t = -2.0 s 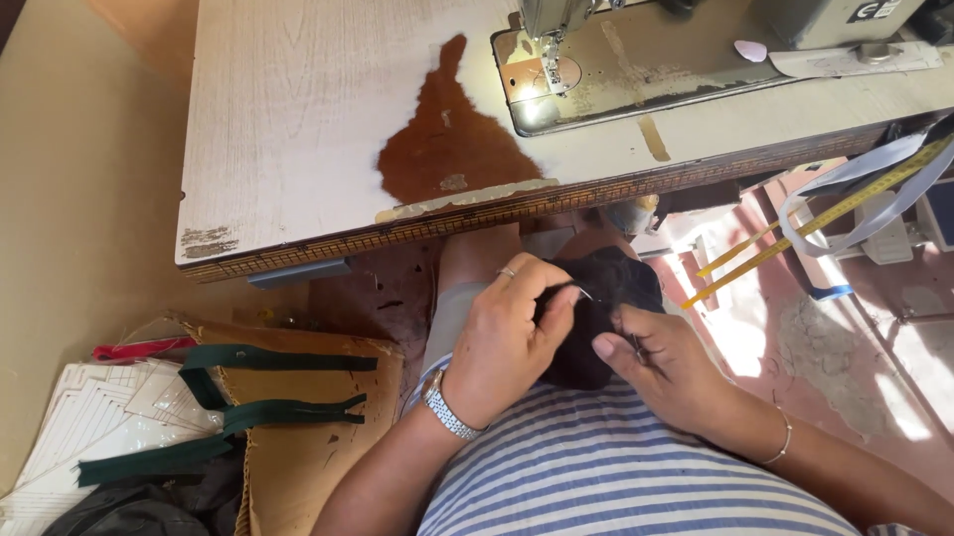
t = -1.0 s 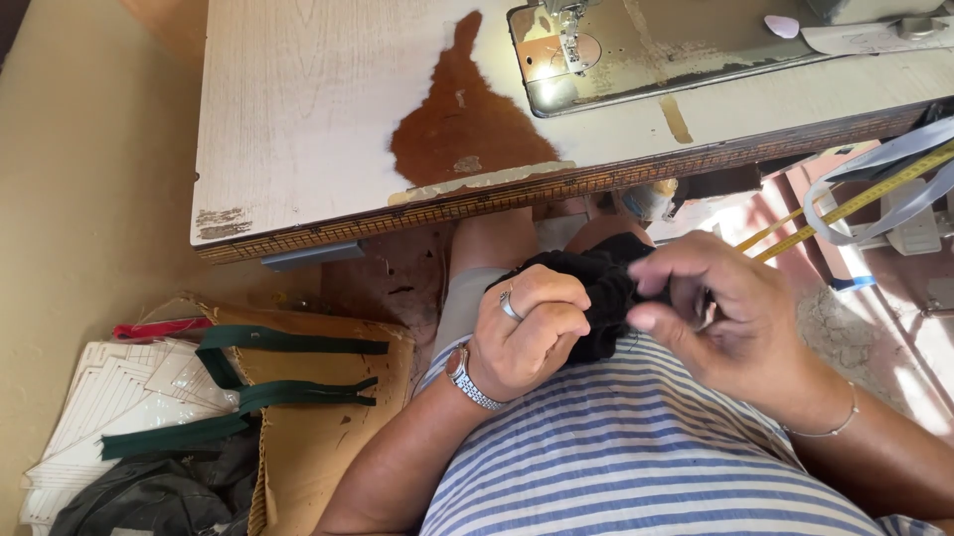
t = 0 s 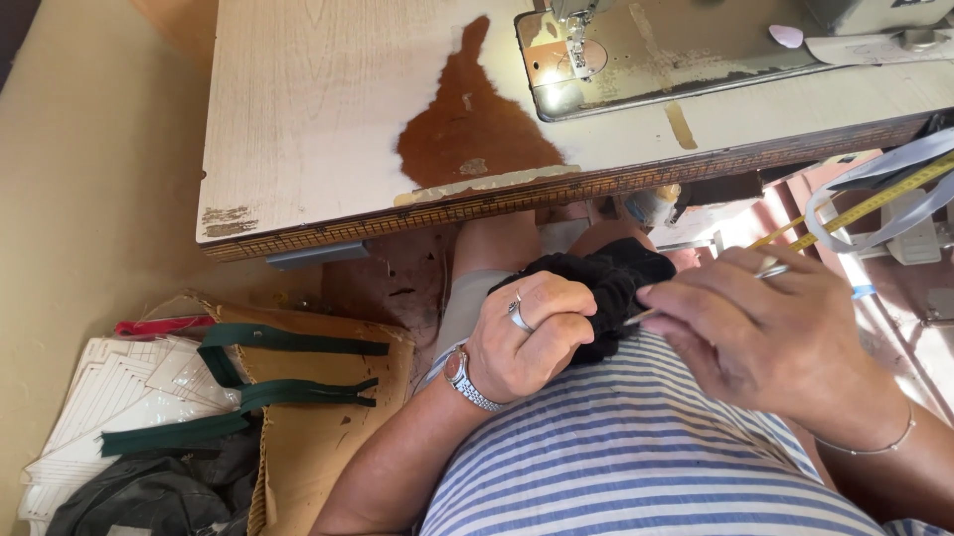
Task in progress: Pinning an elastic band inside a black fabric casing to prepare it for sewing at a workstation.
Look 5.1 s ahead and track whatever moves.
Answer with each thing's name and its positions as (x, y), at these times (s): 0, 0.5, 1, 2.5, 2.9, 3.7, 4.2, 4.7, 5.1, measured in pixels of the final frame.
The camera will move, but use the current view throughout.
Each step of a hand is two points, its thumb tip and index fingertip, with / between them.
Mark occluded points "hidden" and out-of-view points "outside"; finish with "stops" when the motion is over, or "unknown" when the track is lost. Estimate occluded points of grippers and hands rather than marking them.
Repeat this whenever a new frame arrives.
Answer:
black gathered fabric: (604, 286) (607, 285) (612, 290) (598, 279) (605, 288) (594, 271) (600, 305) (602, 284) (596, 287)
metal thread snips: (693, 298) (675, 308) (734, 297) (675, 351) (709, 301) (636, 308) (675, 308) (695, 315) (678, 277)
left hand: (570, 299)/(579, 329) (568, 297)/(577, 327) (562, 299)/(577, 330) (577, 300)/(580, 325) (575, 288)/(577, 331) (584, 286)/(573, 279) (579, 287)/(589, 292) (579, 302)/(593, 311) (559, 308)/(578, 326)
right hand: (638, 317)/(650, 295) (629, 322)/(639, 316) (669, 328)/(705, 283) (623, 318)/(615, 310) (664, 259)/(663, 265) (582, 320)/(603, 279) (634, 286)/(629, 316) (632, 309)/(653, 310) (648, 288)/(637, 271)

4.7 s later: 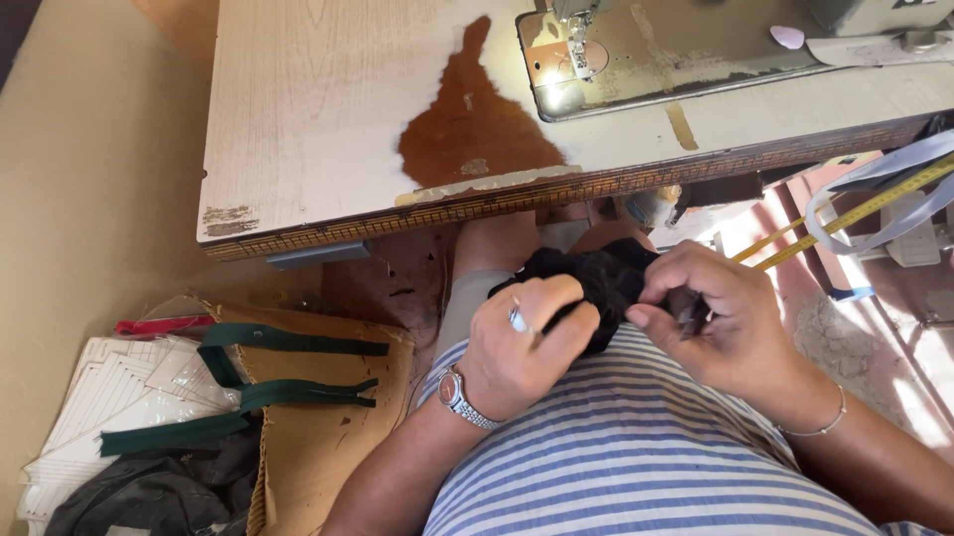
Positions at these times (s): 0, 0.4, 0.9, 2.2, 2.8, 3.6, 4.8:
metal thread snips: (692, 314) (675, 276) (668, 293) (740, 310) (726, 303) (698, 317) (753, 353)
left hand: (576, 301)/(590, 311) (556, 308)/(576, 326) (551, 302)/(573, 326) (625, 306)/(625, 303) (647, 327)/(599, 354) (646, 347)/(610, 367) (646, 346)/(626, 355)
right hand: (629, 308)/(650, 309) (645, 287)/(634, 270) (611, 299)/(625, 293) (703, 272)/(714, 275) (681, 321)/(682, 274) (695, 345)/(684, 292) (679, 334)/(686, 314)

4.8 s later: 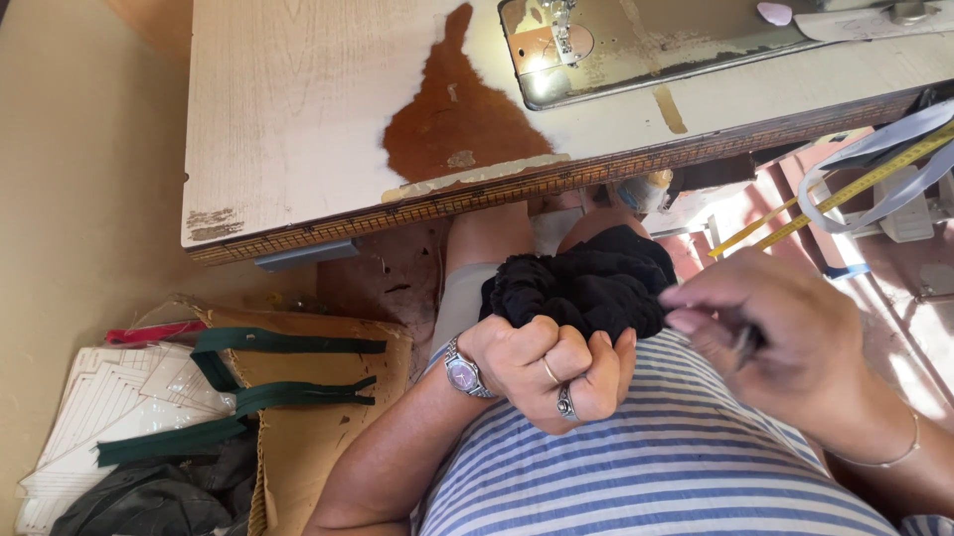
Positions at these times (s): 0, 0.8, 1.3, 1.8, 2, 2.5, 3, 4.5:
black gathered fabric: (581, 284) (591, 285) (581, 283) (585, 292) (573, 280) (585, 286) (588, 262) (587, 284)
metal thread snips: (744, 341) (747, 285) (687, 297) (680, 278) (677, 271) hidden hidden (687, 283)
left hand: (636, 337)/(616, 347) (627, 342)/(625, 346) (614, 338)/(614, 345) (592, 351)/(594, 366) (584, 321)/(590, 310) (583, 266)/(599, 246) (644, 314)/(620, 271) (560, 309)/(580, 321)
right hand: (670, 324)/(675, 303) (680, 283)/(677, 270) (625, 317)/(648, 308) (646, 201)/(663, 205) (635, 322)/(626, 252) (640, 281)/(623, 275) (638, 276)/(631, 304) (627, 281)/(625, 249)

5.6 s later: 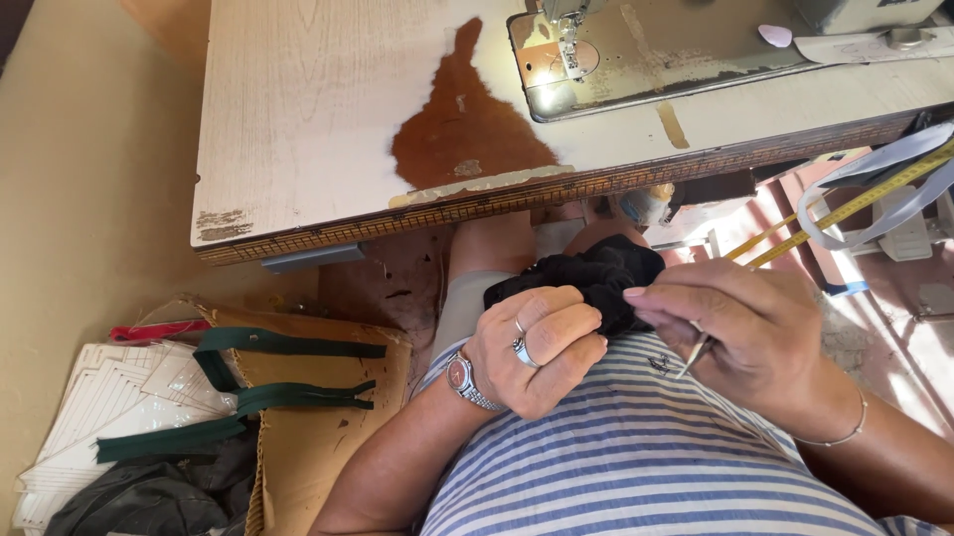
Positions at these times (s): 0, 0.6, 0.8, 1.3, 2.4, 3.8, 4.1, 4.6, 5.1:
black gathered fabric: (593, 278) (600, 278) (598, 277) (590, 270) (590, 271) (581, 292) (587, 292) (587, 294) (571, 304)
metal thread snips: (698, 348) (746, 320) (717, 373) (698, 281) (666, 311) (705, 311) (744, 354) (726, 326) hidden
left hand: (582, 322)/(596, 335) (596, 306)/(607, 307) (614, 321)/(614, 330) (532, 248)/(551, 245) (564, 274)/(576, 280) (628, 338)/(615, 349) (634, 344)/(632, 351) (623, 351)/(630, 350) (543, 345)/(550, 348)
right hand: (634, 309)/(638, 297) (680, 319)/(675, 315) (655, 337)/(653, 360) (654, 277)/(654, 284) (611, 304)/(610, 317) (661, 359)/(676, 286) (673, 326)/(667, 308) (686, 291)/(680, 292) (691, 270)/(676, 253)

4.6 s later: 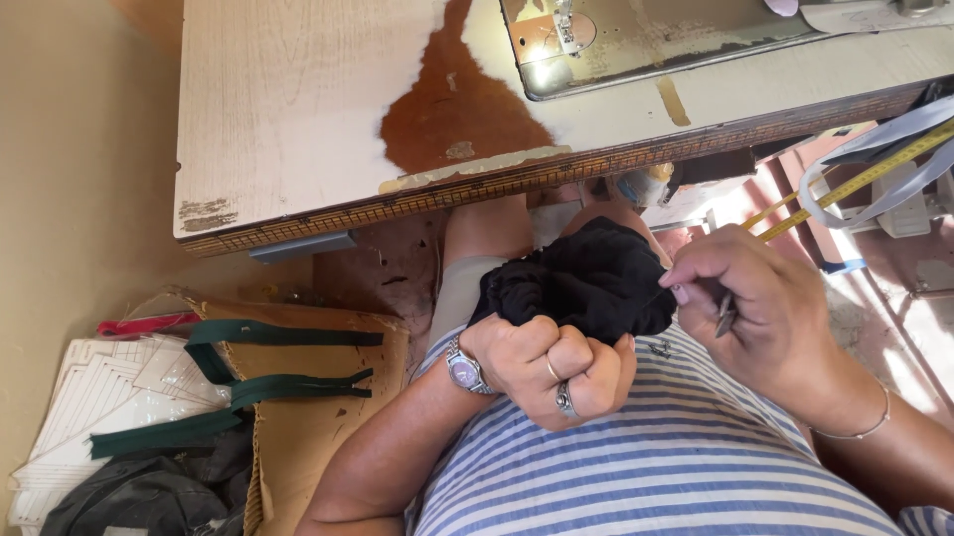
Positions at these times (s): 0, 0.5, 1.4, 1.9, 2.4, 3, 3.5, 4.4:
black gathered fabric: (581, 283) (565, 295) (578, 272) (585, 253) (596, 275) (597, 270) (621, 283) (601, 269)
metal thread snips: (726, 313) hidden hidden hidden (656, 329) (658, 273) (664, 292) (674, 323)
left hand: (619, 342)/(626, 340) (536, 338)/(543, 341) (596, 254)/(584, 268) (642, 303)/(612, 256) (550, 250)/(547, 260) (570, 279)/(602, 307) (601, 269)/(598, 244) (613, 280)/(602, 296)
right hand: (684, 277)/(677, 279) (689, 254)/(674, 237) (640, 251)/(625, 262) (629, 277)/(624, 300) (612, 317)/(624, 333) (624, 275)/(583, 232) (663, 282)/(650, 281) (650, 270)/(655, 276)

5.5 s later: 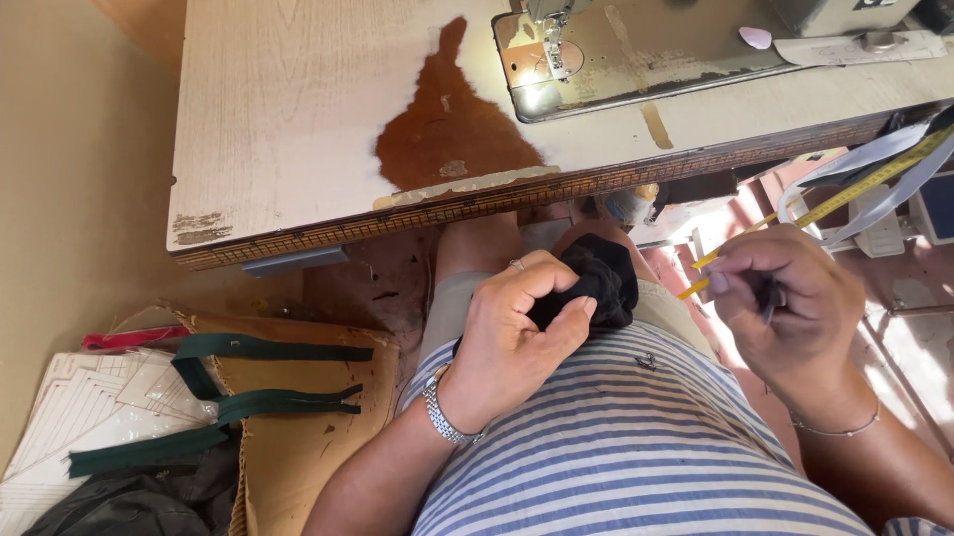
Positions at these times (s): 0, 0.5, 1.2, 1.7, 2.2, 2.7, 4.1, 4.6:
black gathered fabric: (593, 283) (594, 281) (559, 289) (603, 280) (571, 301) (566, 297) (559, 292) (565, 299)
metal thread snips: (769, 298) (717, 318) (746, 233) (693, 307) (692, 322) (686, 348) (640, 318) (676, 293)
left hand: (586, 301)/(576, 313) (594, 308)/(583, 318) (534, 272)/(542, 280) (551, 282)/(578, 297) (605, 368)/(619, 357) (623, 349)/(600, 355) (615, 348)/(603, 355) (599, 360)/(579, 375)
right hand: (710, 271)/(719, 268) (645, 308)/(666, 303) (712, 229)/(727, 218) (661, 277)/(657, 272) (654, 388)/(654, 292) (660, 286)/(655, 297) (618, 288)/(635, 294) (662, 317)/(657, 276)

